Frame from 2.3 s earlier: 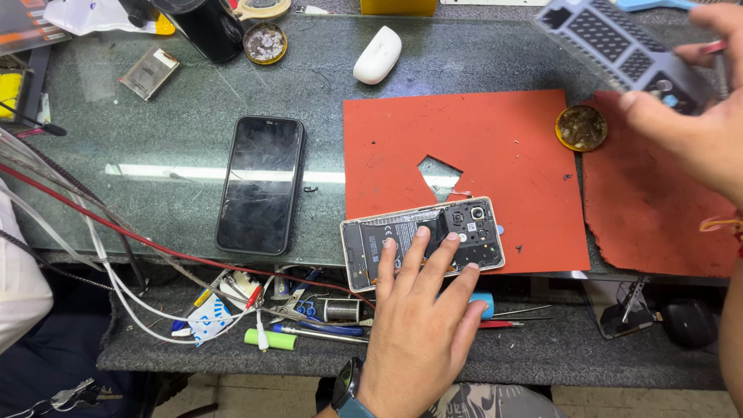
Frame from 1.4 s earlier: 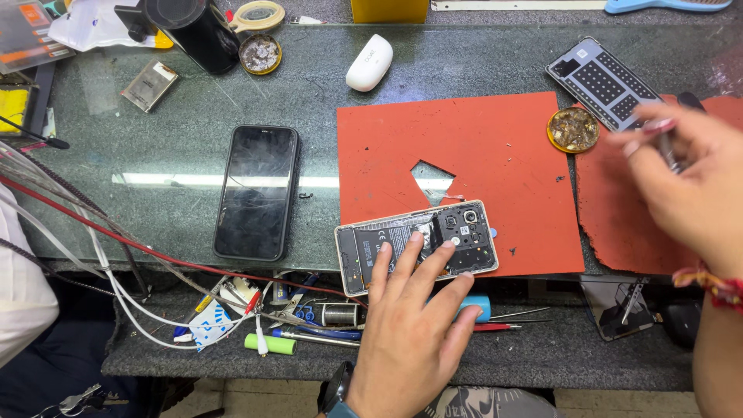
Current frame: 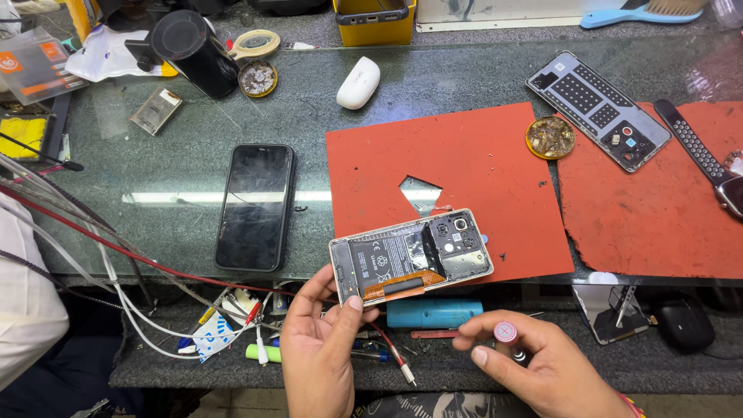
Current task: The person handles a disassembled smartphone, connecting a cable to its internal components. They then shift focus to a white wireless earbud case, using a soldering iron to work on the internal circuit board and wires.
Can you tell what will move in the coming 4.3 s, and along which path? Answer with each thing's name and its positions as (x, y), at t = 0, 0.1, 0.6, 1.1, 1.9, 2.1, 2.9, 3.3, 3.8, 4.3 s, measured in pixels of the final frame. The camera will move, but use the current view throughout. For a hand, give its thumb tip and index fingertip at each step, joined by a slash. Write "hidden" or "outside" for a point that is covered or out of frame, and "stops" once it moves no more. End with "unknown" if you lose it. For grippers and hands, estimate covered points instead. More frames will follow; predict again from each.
disassembled gold-framed smartphone: (411, 257) (411, 257) (410, 253) (417, 256) (445, 342) (453, 331) (445, 363) (449, 340) (442, 327) (459, 321)
precision screwdriver with pink cap: (509, 339) (508, 337) (504, 336) (483, 292) (515, 329) (509, 339) (501, 360) (491, 346) (542, 355) (555, 358)
left hand: (355, 297)/(337, 268) (353, 295)/(335, 269) (350, 291)/(304, 255) (357, 297)/(306, 254) (403, 359)/(397, 328) (417, 360)/(405, 329) (475, 407)/(428, 273) (488, 388)/(410, 266) (487, 348)/(380, 248) (393, 295)/(441, 276)
right hand: (480, 353)/(466, 330) (481, 352)/(466, 330) (479, 352)/(465, 329) (456, 280)/(424, 287) (477, 334)/(469, 337) (476, 342)/(459, 335) (481, 368)/(439, 373) (481, 360)/(448, 343) (512, 366)/(481, 360) (518, 348)/(483, 334)

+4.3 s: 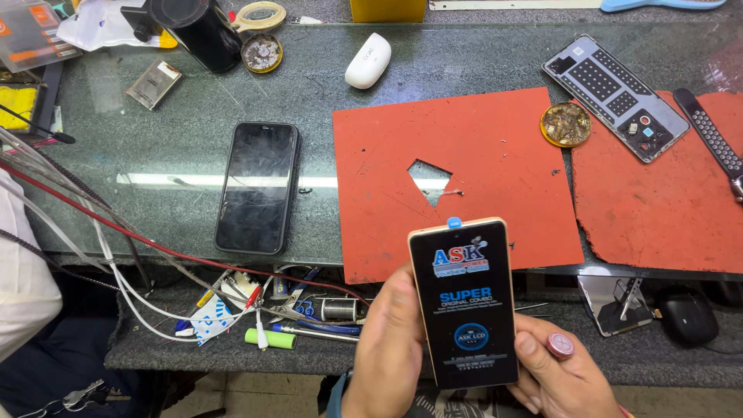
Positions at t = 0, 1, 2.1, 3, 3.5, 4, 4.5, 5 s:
disassembled gold-framed smartphone: (464, 307) (445, 310) (452, 316) (457, 319) (460, 319) (453, 317) stops
precision screwdriver with pink cap: (560, 346) hidden hidden outside outside outside outside outside
left hand: (400, 279)/(449, 261) (369, 262)/(479, 269) (376, 271)/(487, 278) (382, 268)/(496, 282) (390, 276)/(491, 278) (381, 272)/(486, 278) stops
right hand: (523, 335)/(487, 320) (496, 406)/(497, 372) outside/(493, 381) (514, 385)/(513, 366) outside/(454, 361) (478, 405)/(483, 349) outside/(460, 374) (476, 416)/(476, 357)

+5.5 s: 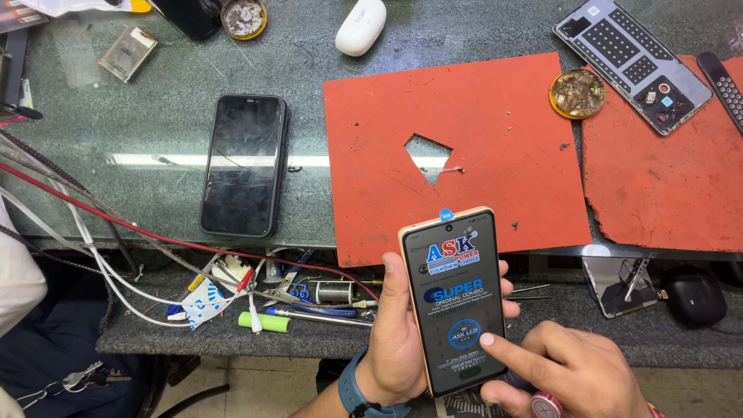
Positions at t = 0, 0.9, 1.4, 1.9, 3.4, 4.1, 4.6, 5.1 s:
disassembled gold-framed smartphone: (455, 302) (449, 298) (454, 298) (458, 302) (466, 308) (464, 308) (468, 301) (418, 286)
precision screwdriver with pink cap: (544, 405) hidden hidden (591, 371) (562, 338) (566, 345) (570, 344) (558, 329)
left hand: (379, 255)/(486, 251) (376, 248)/(481, 246) (379, 249)/(484, 254) (376, 250)/(485, 252) (390, 254)/(494, 250) (475, 298)/(488, 289) (466, 331)/(474, 310) (403, 332)/(408, 303)
right hand: (491, 397)/(489, 343) (507, 409)/(488, 376) (511, 408)/(516, 357) (538, 355)/(533, 311) (523, 323)/(488, 321) (522, 325)/(489, 309) (522, 325)/(494, 306) (517, 323)/(498, 295)

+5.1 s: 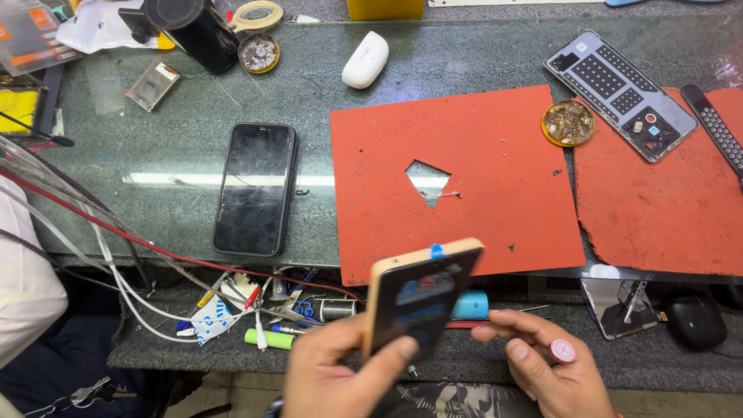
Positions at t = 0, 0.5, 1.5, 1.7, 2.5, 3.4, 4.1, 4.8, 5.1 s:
disassembled gold-framed smartphone: (418, 304) (268, 200) (256, 173) (250, 175) (240, 196) stops
precision screwdriver with pink cap: (560, 352) (545, 350) (537, 346) (536, 344) (452, 368) (433, 358) (435, 357) (436, 361) (430, 361)
grey braided charging cable: (171, 266) (171, 266) (171, 266) (171, 266) (171, 266) (171, 266) (171, 266) (143, 288) (132, 295)
left hand: (403, 349)/(408, 321) (257, 243)/(240, 211) (257, 220)/(240, 180) (260, 222)/(243, 182) (312, 356)/(314, 335) (307, 347)/(308, 327) (314, 341)/(309, 328) (304, 363)/(311, 339) (287, 356)/(287, 336)
right hand: (518, 345)/(499, 317) (502, 346)/(486, 325) (497, 345)/(481, 326) (496, 344)/(480, 324) (435, 380)/(425, 349) (417, 358)/(412, 333) (416, 359)/(414, 334) (412, 369)/(410, 342) (407, 362)/(405, 341)

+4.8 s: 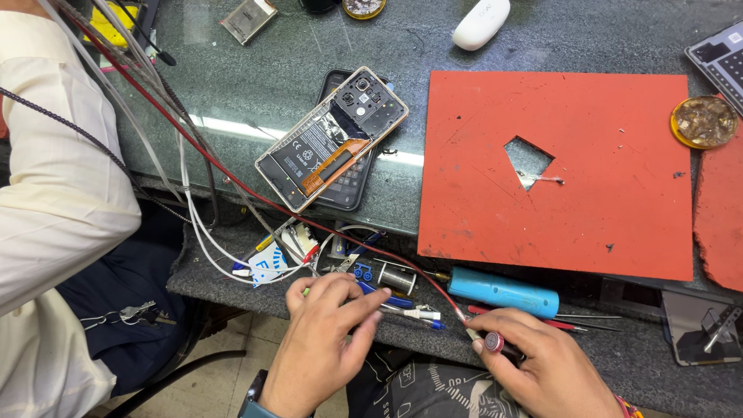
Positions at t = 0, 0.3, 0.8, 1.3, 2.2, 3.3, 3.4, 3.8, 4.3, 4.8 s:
precision screwdriver with pink cap: (499, 345) (494, 344) (429, 324) (362, 339) (287, 294) (263, 285) (262, 294) (293, 282) (380, 129) (377, 129)
grey braided charging cable: (248, 207) (243, 210) (236, 220) (212, 229) (158, 241) (138, 227) (138, 233) (137, 233) (130, 228) (127, 227)
left hand: (373, 317)/(383, 295) (362, 306)/(365, 286) (363, 317)/(358, 297) (192, 265)/(172, 238) (213, 302)/(206, 278) (200, 272)/(196, 261) (206, 258)/(203, 248) (243, 240)/(229, 226) (250, 221)/(239, 208) (253, 219)/(243, 204)
right hand: (473, 347)/(472, 321) (470, 340)/(469, 318) (397, 331)/(399, 318) (350, 343)/(354, 333) (260, 311)/(267, 305) (248, 304)/(242, 275) (250, 312)/(242, 280) (272, 281)/(259, 246) (348, 142)/(370, 103) (346, 141)/(369, 105)

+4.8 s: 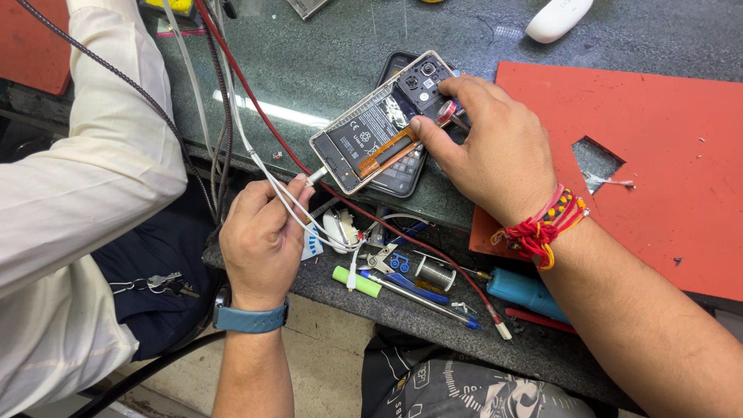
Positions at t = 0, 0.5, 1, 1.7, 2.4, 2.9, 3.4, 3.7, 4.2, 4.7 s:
precision screwdriver with pink cap: (449, 114) (452, 114) (450, 116) (450, 119) (473, 185) (566, 379) (566, 353) (560, 350) (514, 363) (417, 308)
grey braided charging cable: (223, 180) (230, 174) (237, 169) (242, 165) (265, 196) (250, 199) stops
left hand: (311, 194)/(303, 177) (310, 193)/(303, 177) (315, 188)/(309, 173) (321, 187)/(310, 170) (279, 235)/(263, 217) (364, 283)/(360, 275) (384, 272)/(389, 255) (350, 257)/(346, 240) (354, 254)/(348, 232) (332, 266)/(329, 249)
right hand: (417, 123)/(443, 88) (419, 123)/(446, 90) (417, 124)/(447, 90) (416, 128)/(450, 87) (455, 175)/(478, 131) (536, 336)/(545, 319) (541, 324)/(542, 313) (532, 326)/(531, 314) (495, 346)/(491, 333) (413, 309)/(405, 283)

